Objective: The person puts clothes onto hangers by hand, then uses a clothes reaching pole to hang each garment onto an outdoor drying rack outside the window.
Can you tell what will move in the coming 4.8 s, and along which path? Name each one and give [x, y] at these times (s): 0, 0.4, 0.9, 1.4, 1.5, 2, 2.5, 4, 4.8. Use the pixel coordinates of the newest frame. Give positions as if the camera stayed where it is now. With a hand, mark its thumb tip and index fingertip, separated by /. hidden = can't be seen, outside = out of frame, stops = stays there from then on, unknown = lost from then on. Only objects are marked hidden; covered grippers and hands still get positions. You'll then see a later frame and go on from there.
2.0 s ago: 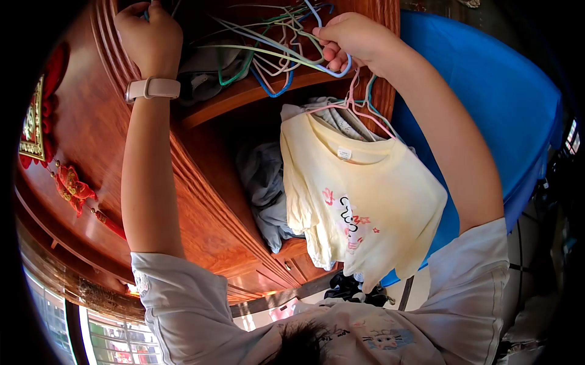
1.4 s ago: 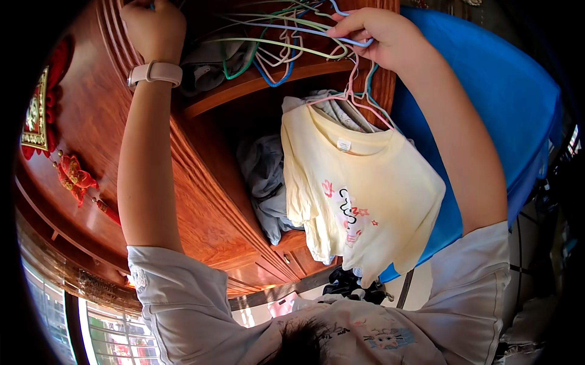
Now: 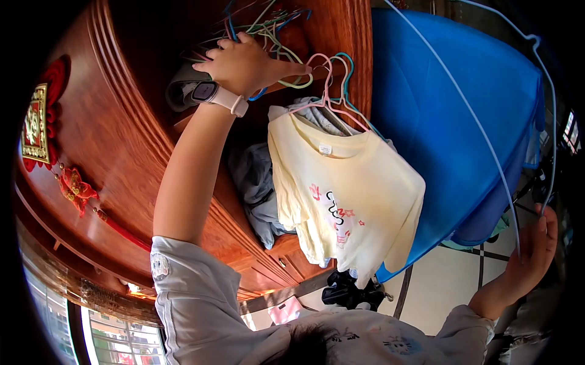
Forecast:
light blue wire hanger: [501, 82] [516, 98] [519, 149] [351, 278] [354, 276] [390, 276] [389, 263] [323, 232] [482, 274]
light blue zip jacket: [256, 196] [256, 196] [256, 196] [256, 196] [256, 196] [260, 192] [191, 264] [289, 314] [319, 311]
bunch of colorful hangers: [261, 46] [249, 39] [241, 61] [233, 83] stops
left hand: [292, 70]/[243, 57] [271, 64]/[262, 31] [282, 69]/[254, 51] [268, 232]/[284, 248] [288, 229]/[307, 238] [259, 185]/[250, 182] [129, 283]/[115, 266] [297, 307]/[295, 294] [292, 357]/[292, 352]
right hand: [543, 218]/[537, 203] [540, 234]/[536, 218] [519, 268]/[516, 253] [387, 325]/[387, 316] [377, 327]/[368, 318] [387, 321]/[373, 317] [366, 316]/[358, 302] [302, 293]/[300, 283] [432, 239]/[440, 242]

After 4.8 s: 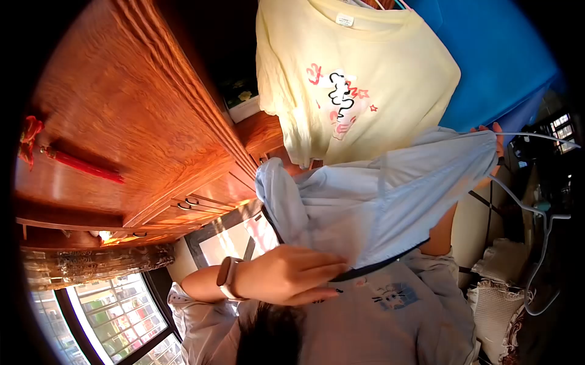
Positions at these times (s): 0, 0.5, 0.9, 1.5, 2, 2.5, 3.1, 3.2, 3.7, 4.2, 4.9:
light blue wire hanger: [526, 178] [554, 190] [557, 224] [507, 200] [396, 231] [380, 211] [386, 200] [403, 195] [418, 91] [273, 61] [234, 165]
light blue zip jacket: [375, 201] [467, 205] [446, 188] [403, 156] [377, 125] [382, 142] [417, 173] [388, 168] [273, 119] [194, 173] [279, 188]
left hand: [329, 279]/[327, 271] [376, 205]/[396, 180] [341, 131]/[343, 126] [363, 122]/[372, 128] [355, 48]/[373, 43] [333, 59]/[363, 32] [410, 201]/[426, 129] [385, 191]/[389, 131] outside [55, 83]/[66, 62] [185, 170]/[181, 198]
right hand: [477, 130]/[485, 135] [552, 189]/[545, 188] [547, 215]/[546, 213] [469, 242]/[476, 232] [417, 270]/[411, 255] [419, 248]/[414, 235] [366, 235]/[365, 212] [373, 236]/[369, 207] [319, 219]/[319, 220] [284, 185]/[276, 180] [255, 115]/[252, 119]

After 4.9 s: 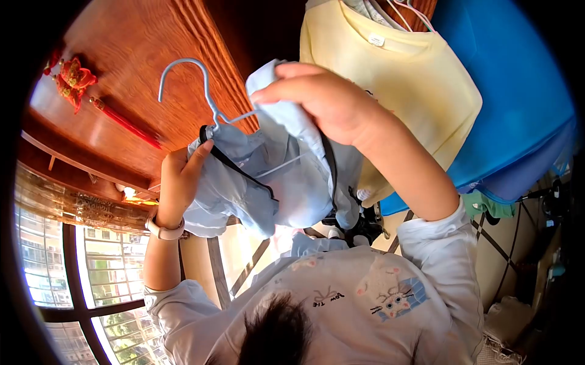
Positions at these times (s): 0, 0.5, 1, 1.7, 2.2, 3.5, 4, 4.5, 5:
light blue wire hanger: [242, 146] [194, 88] [128, 89] [89, 170] [103, 154] [287, 56] stops
light blue zip jacket: [274, 173] [273, 137] [240, 138] [225, 171] [219, 176] [298, 105] [302, 123] [320, 131] [301, 120]
left hand: [208, 145]/[200, 167] [143, 114]/[163, 105] [32, 190]/[45, 142] unknown
right hand: [259, 108]/[260, 112] [359, 186]/[360, 172] [320, 139]/[330, 125] [326, 128]/[333, 121] [288, 233]/[274, 204] [294, 104]/[293, 106] [323, 103]/[322, 94] [382, 146]/[364, 109] [339, 139]/[338, 122]

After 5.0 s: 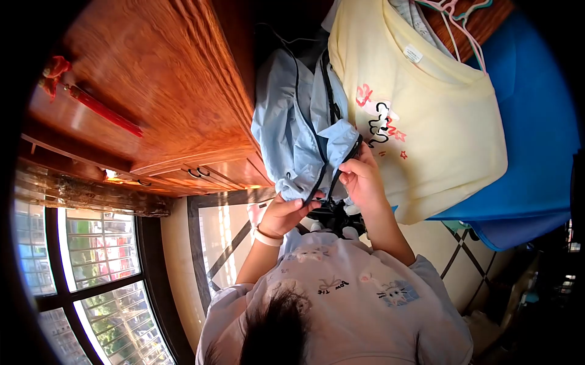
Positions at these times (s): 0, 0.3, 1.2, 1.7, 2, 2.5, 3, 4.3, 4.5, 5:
light blue zip jacket: [303, 132] [300, 130] [310, 133] [311, 132] [311, 131] [308, 133] [308, 137] [306, 136] [302, 138] [296, 146]
left hand: [301, 199]/[310, 182] [316, 188]/[317, 176] [305, 180]/[311, 174] [310, 181]/[324, 175] [307, 181]/[321, 170] [328, 195]/[333, 183] [336, 207]/[344, 193] [321, 206]/[323, 201] [311, 215]/[313, 214] [275, 247]/[276, 246]
right hand: [345, 164]/[346, 140] [331, 157]/[335, 136] [326, 194]/[321, 191] [327, 196]/[322, 197] [329, 196]/[323, 199] [335, 194]/[331, 195] [339, 199]/[335, 190] [337, 213]/[347, 215] [320, 196]/[336, 195] [323, 75]/[335, 87]

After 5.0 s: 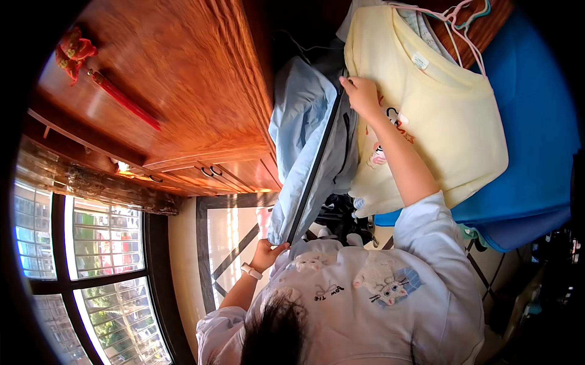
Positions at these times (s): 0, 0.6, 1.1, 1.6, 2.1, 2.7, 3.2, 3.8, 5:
light blue wire hanger: [311, 55] [307, 94] [299, 161] [279, 194] [303, 162] [316, 135] [258, 119] [231, 173] [351, 170]
light blue zip jacket: [311, 146] [313, 139] [293, 163] [250, 233] [254, 220] [301, 198] [258, 186] [237, 192] [307, 199]
left hand: [286, 244]/[287, 243] [290, 131]/[273, 129] [255, 185]/[245, 192] [193, 239]/[190, 227] [173, 217]/[173, 225] [223, 166]/[214, 169] [184, 154]/[176, 156] [177, 192]/[162, 185] [212, 250]/[210, 247]
right hand: [338, 80]/[348, 92] [335, 91]/[338, 103] [331, 188]/[336, 185] [286, 183]/[296, 193] [307, 156]/[337, 174] [294, 122]/[324, 141] [333, 130]/[356, 149] [327, 166]/[329, 149] [413, 198]/[421, 190]

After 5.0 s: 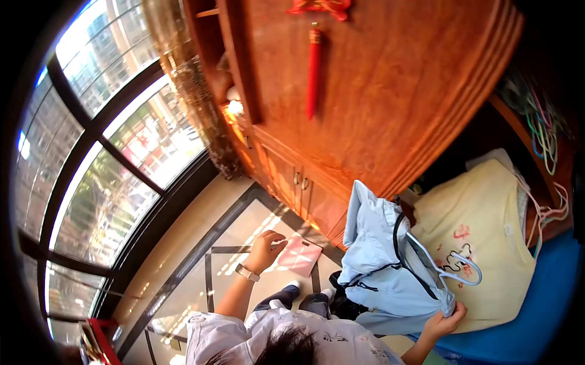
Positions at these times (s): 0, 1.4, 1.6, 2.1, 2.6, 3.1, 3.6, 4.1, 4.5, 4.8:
light blue wire hanger: [420, 265] [81, 194] [69, 209] [60, 249] [66, 266] [66, 261] [68, 277] [70, 296] [74, 308] [78, 314]
light blue zip jacket: [388, 265] [86, 217] [75, 220] [66, 257] [71, 272] [69, 268] [71, 271] [73, 293] [76, 301] [79, 302]
forked clothes reaching pole: hidden [59, 268] [61, 270] [47, 262] [40, 247] [44, 239] [48, 229] [51, 218] [56, 211] [63, 203]
dark-framed sliding window screen: [46, 151] [46, 151] [46, 151] [46, 151] [43, 150] [44, 133] [56, 120] [67, 103] [79, 77] [91, 54]
left hand: [286, 245]/[283, 241] [49, 257]/[44, 262] [48, 261]/[48, 270] [45, 254]/[43, 251] [38, 237]/[33, 241] [41, 231]/[42, 234] [45, 216]/[45, 218] [47, 207]/[48, 207] [49, 195]/[50, 194] [55, 181]/[56, 179]
right hand: [450, 305]/[458, 303] [77, 223]/[76, 222] [64, 237]/[63, 236] [57, 276]/[54, 275] [66, 302]/[62, 300] [68, 294]/[63, 292] [70, 308]/[66, 307] [69, 322]/[68, 324] [74, 330]/[73, 332] [77, 334]/[76, 336]

